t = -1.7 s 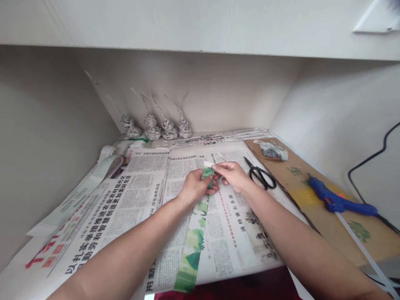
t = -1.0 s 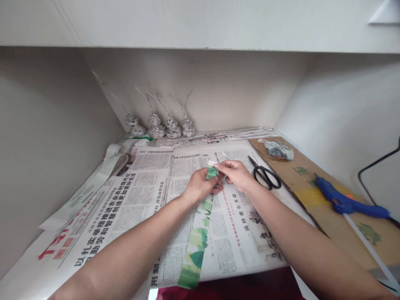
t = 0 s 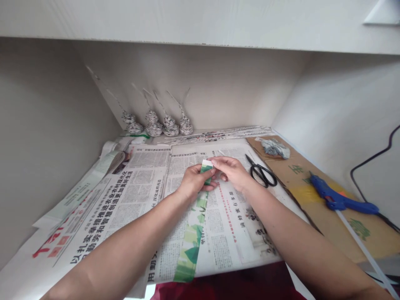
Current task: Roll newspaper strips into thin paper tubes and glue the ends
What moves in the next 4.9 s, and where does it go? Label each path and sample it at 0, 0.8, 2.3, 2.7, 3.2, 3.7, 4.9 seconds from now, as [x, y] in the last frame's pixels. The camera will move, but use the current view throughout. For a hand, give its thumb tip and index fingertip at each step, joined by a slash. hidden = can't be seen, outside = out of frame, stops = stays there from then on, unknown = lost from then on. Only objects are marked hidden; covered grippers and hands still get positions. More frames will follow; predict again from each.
left hand: [217, 170]/[214, 171] [223, 177]/[218, 175] [221, 171]/[223, 179] [225, 177]/[225, 182] [223, 175]/[225, 182] [222, 174]/[223, 179] [217, 170]/[218, 174]

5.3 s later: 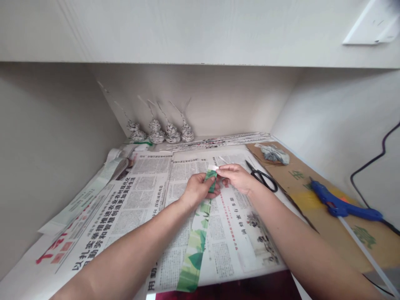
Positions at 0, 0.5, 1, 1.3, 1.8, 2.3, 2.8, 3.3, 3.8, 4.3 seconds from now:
left hand: [217, 177]/[218, 181] [216, 178]/[218, 181] [219, 185]/[220, 182] [222, 178]/[216, 177] [221, 177]/[215, 173] [220, 176]/[218, 177] [219, 177]/[218, 179] [221, 179]/[219, 181] [214, 172]/[213, 173] [215, 173]/[212, 170]

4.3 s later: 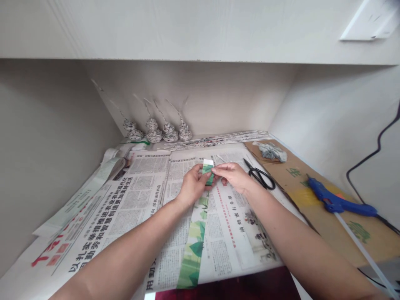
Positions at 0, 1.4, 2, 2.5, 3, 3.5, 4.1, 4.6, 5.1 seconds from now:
left hand: [213, 172]/[210, 169] [212, 170]/[211, 172] [213, 170]/[211, 174] [210, 167]/[208, 170] [212, 170]/[210, 173] [210, 168]/[206, 168] [212, 171]/[206, 165] [210, 176]/[212, 164] [211, 176]/[215, 162]
right hand: [212, 170]/[211, 174] [270, 152]/[278, 148] [272, 150]/[281, 150] [218, 165]/[215, 165] [264, 156]/[264, 153] [232, 157]/[231, 159] [212, 170]/[210, 171] [213, 169]/[213, 171] [215, 168]/[215, 172]

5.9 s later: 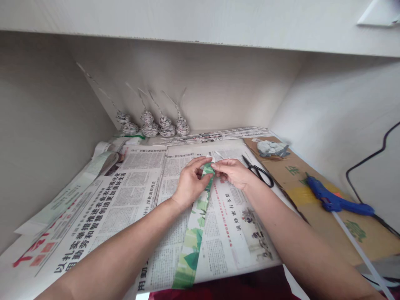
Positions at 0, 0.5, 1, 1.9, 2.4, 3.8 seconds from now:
left hand: [210, 174]/[213, 159] [213, 175]/[206, 153] [218, 181]/[212, 172] [217, 174]/[216, 177] [218, 175]/[219, 179] [223, 179]/[225, 186]

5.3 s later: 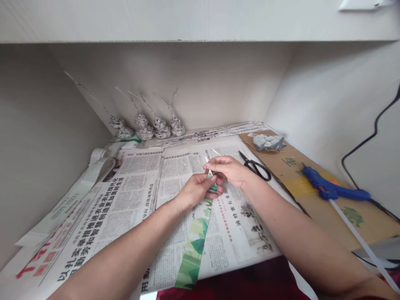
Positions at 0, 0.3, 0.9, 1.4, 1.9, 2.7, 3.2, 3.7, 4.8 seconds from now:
green printed newspaper strip: [198, 226] [198, 226] [196, 226] [196, 223] [197, 220] [200, 214] [201, 210] [204, 208] [211, 198]

